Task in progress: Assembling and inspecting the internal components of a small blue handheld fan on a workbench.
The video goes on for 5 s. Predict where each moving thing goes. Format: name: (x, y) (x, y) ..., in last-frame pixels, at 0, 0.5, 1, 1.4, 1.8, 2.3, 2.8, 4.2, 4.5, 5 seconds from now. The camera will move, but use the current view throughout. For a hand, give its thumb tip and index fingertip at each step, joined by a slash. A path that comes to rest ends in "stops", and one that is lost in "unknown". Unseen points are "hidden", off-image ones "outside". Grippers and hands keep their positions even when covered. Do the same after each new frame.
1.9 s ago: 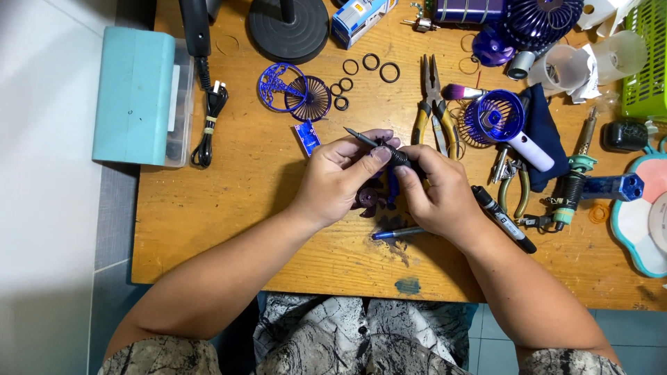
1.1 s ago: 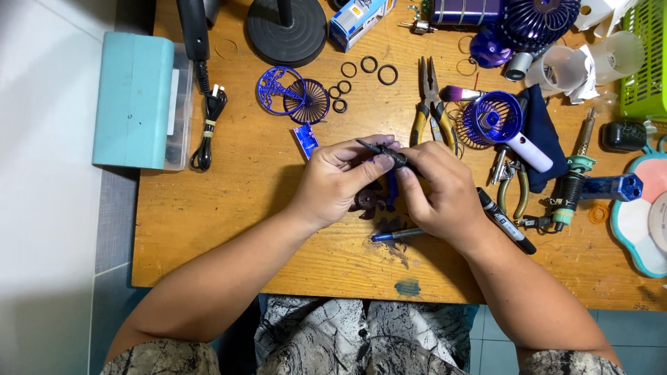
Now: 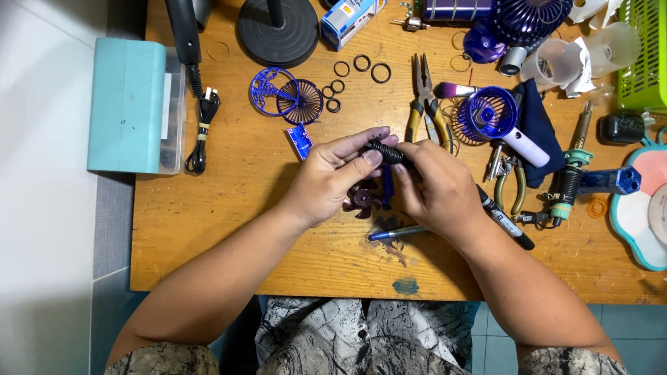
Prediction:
dark gray pointed metal tool: (409, 164) (404, 168) (399, 167) (401, 164) (405, 163) (415, 158) (422, 144) (409, 114) (421, 110) (402, 105)
black ribbed coil piece: (386, 152) (382, 155) (380, 155) (384, 157) (384, 154) (390, 152) (396, 141) (390, 117) (389, 120) (375, 126)
left hand: (381, 155)/(386, 130) (375, 154)/(387, 138) (365, 148)/(382, 136) (369, 150)/(386, 133) (371, 149)/(384, 133) (380, 154)/(386, 135) (391, 154)/(400, 128) (372, 125)/(374, 124) (377, 132)/(388, 128) (373, 139)/(386, 127)
right hand: (396, 164)/(391, 147) (395, 167)/(390, 151) (391, 168)/(388, 152) (394, 168)/(393, 152) (397, 165)/(401, 152) (413, 162)/(410, 146) (421, 152)/(418, 135) (413, 112)/(427, 100) (424, 117)/(410, 100) (384, 115)/(393, 97)

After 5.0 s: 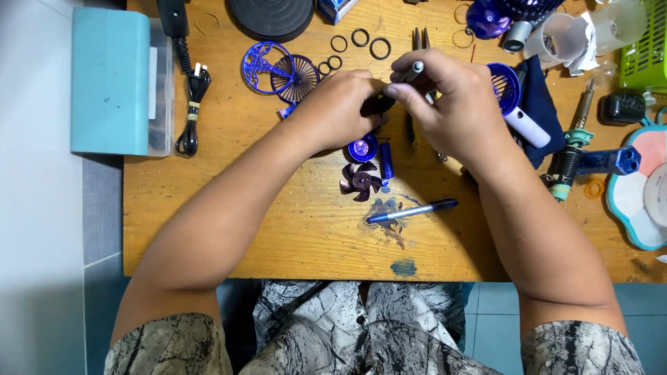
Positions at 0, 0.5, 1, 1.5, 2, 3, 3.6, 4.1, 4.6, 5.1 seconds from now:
dark gray pointed metal tool: (406, 79) (410, 80) (405, 86) (408, 84) (417, 76) (431, 104) (434, 113) (434, 116) (430, 104) (412, 76)
black ribbed coil piece: (377, 103) (383, 104) (382, 107) (385, 104) (389, 103) (392, 106) (393, 107) (392, 106) (391, 102) (382, 98)
left hand: (375, 118)/(387, 104) (375, 118)/(385, 93) (370, 119)/(391, 89) (375, 112)/(394, 90) (362, 107)/(391, 79) (386, 117)/(395, 92) (364, 108)/(392, 88) (368, 111)/(392, 88) (384, 122)/(396, 89) (379, 118)/(390, 88)
right hand: (388, 90)/(398, 71) (396, 84)/(402, 71) (395, 87)/(399, 75) (399, 85)/(402, 72) (402, 78)/(412, 72) (434, 101)/(445, 98) (438, 114)/(445, 108) (432, 120)/(436, 108) (420, 104)/(435, 92) (395, 77)/(412, 72)

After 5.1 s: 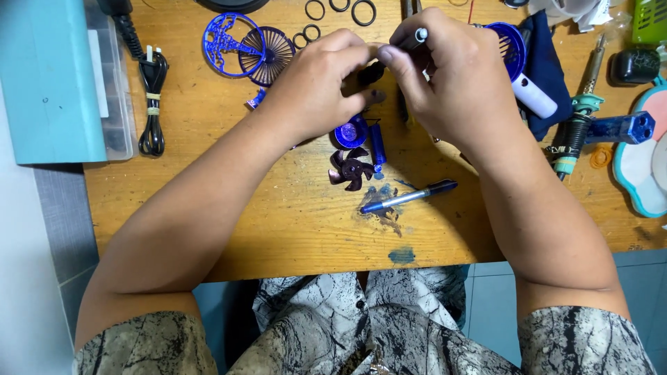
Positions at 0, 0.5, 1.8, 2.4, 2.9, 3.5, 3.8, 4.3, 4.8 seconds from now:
dark gray pointed metal tool: (402, 47) (412, 38) (481, 73) (486, 91) (511, 88) (530, 113) (484, 159) (486, 149) (485, 124)
left hand: (366, 96)/(378, 61) (375, 81)/(385, 53) (352, 61)/(366, 36) (315, 74)/(308, 35) (300, 55)/(299, 30) (254, 53)/(241, 53) (272, 74)/(276, 65) (286, 76)/(288, 66) (355, 173)/(357, 164)
right hand: (383, 49)/(402, 42) (397, 37)/(411, 36) (500, 63)/(493, 62) (499, 87)/(495, 77) (524, 98)/(518, 80) (559, 118)/(546, 101) (474, 160)/(472, 139) (485, 146)/(479, 126) (484, 155)/(488, 128)

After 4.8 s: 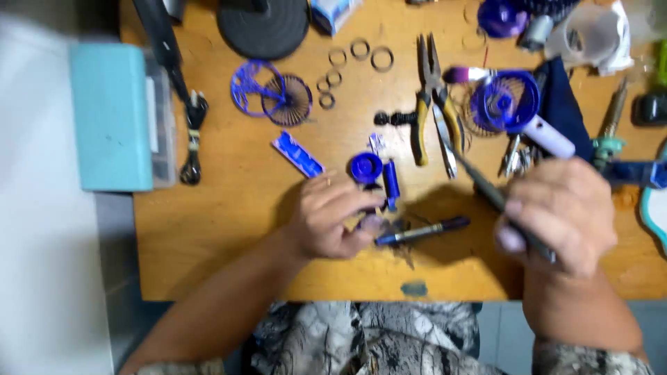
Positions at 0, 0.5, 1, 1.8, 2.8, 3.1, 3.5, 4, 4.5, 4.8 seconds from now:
dark gray pointed metal tool: (500, 203) (457, 215) (432, 225) (294, 201) (285, 199) stops
blue fan housing with lavender handle: (509, 101) (509, 101) (509, 101) (533, 134) (407, 207) (412, 214) stops
left hand: (381, 226)/(383, 218) (372, 195)/(378, 193) (384, 215)/(405, 204) (287, 217)/(285, 200) (386, 176)/(425, 163) (398, 196)/(429, 175) (412, 190)/(435, 180) (414, 196)/(437, 180) stops
right hand: (501, 228)/(507, 203) (453, 245)/(454, 224) (467, 246)/(456, 222) (497, 158)/(573, 119) (413, 223)/(414, 187) (405, 228)/(411, 197) (411, 221)/(408, 203) (409, 228)/(420, 207) (407, 222)/(413, 201) (408, 225)/(428, 208)

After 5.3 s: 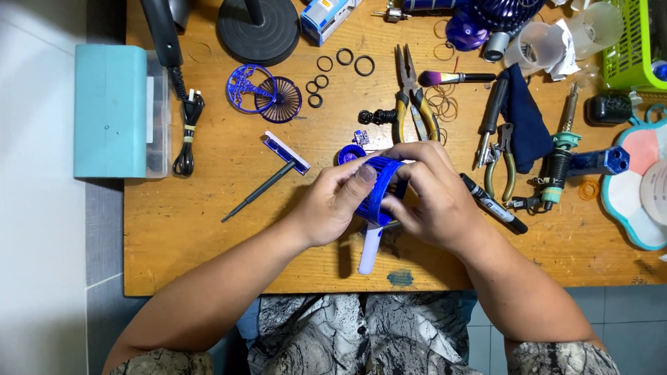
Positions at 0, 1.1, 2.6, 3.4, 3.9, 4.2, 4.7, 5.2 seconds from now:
blue fan housing with lavender handle: (380, 191) (380, 184) (369, 202) (371, 203) (372, 205) (355, 179) (360, 170) (380, 184)
black rubber ring: (344, 56) (344, 56) (344, 56) (343, 57) (343, 67) (344, 74) stops
black rubber ring: hidden hidden (363, 74) (339, 89) stops
left hand: (380, 169)/(401, 154) (367, 161)/(388, 178) (342, 164)/(393, 173) (353, 167)/(394, 179) (356, 167)/(398, 180) (327, 147)/(380, 156) (342, 151)/(372, 135) (379, 179)/(393, 148)
right hand: (375, 199)/(395, 182) (375, 190)/(393, 185) (364, 67)/(367, 69) (355, 51)/(347, 41) (349, 69)/(346, 62) (368, 74)/(359, 67) (357, 190)/(363, 168) (373, 182)/(375, 180)

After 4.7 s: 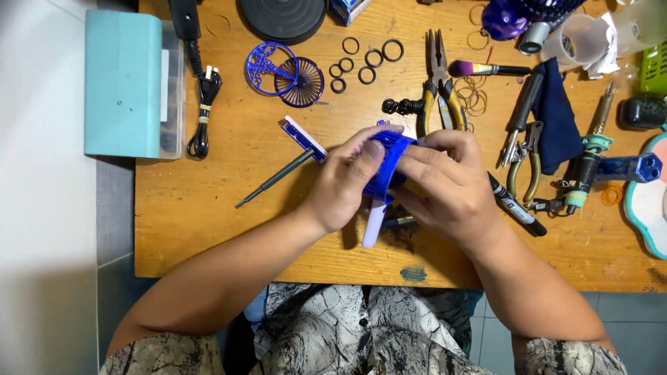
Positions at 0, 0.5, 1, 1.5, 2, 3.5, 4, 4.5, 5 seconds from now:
blue fan housing with lavender handle: (388, 165) (408, 181) (408, 182) (410, 181) (409, 182) (409, 181) (408, 183) (406, 183) (396, 170)
left hand: (374, 146)/(401, 128) (410, 177)/(423, 143) (405, 174)/(424, 143) (410, 182)/(421, 144) (405, 173)/(420, 143) (409, 171)/(423, 148) (409, 172)/(424, 148) (405, 170)/(424, 149) (393, 152)/(418, 144)
right hand: (381, 185)/(391, 163) (400, 178)/(403, 176) (404, 180)/(405, 171) (406, 179)/(404, 178) (402, 181)/(405, 176) (405, 182)/(404, 180) (407, 184)/(406, 179) (406, 180)/(409, 177) (413, 177)/(413, 175)

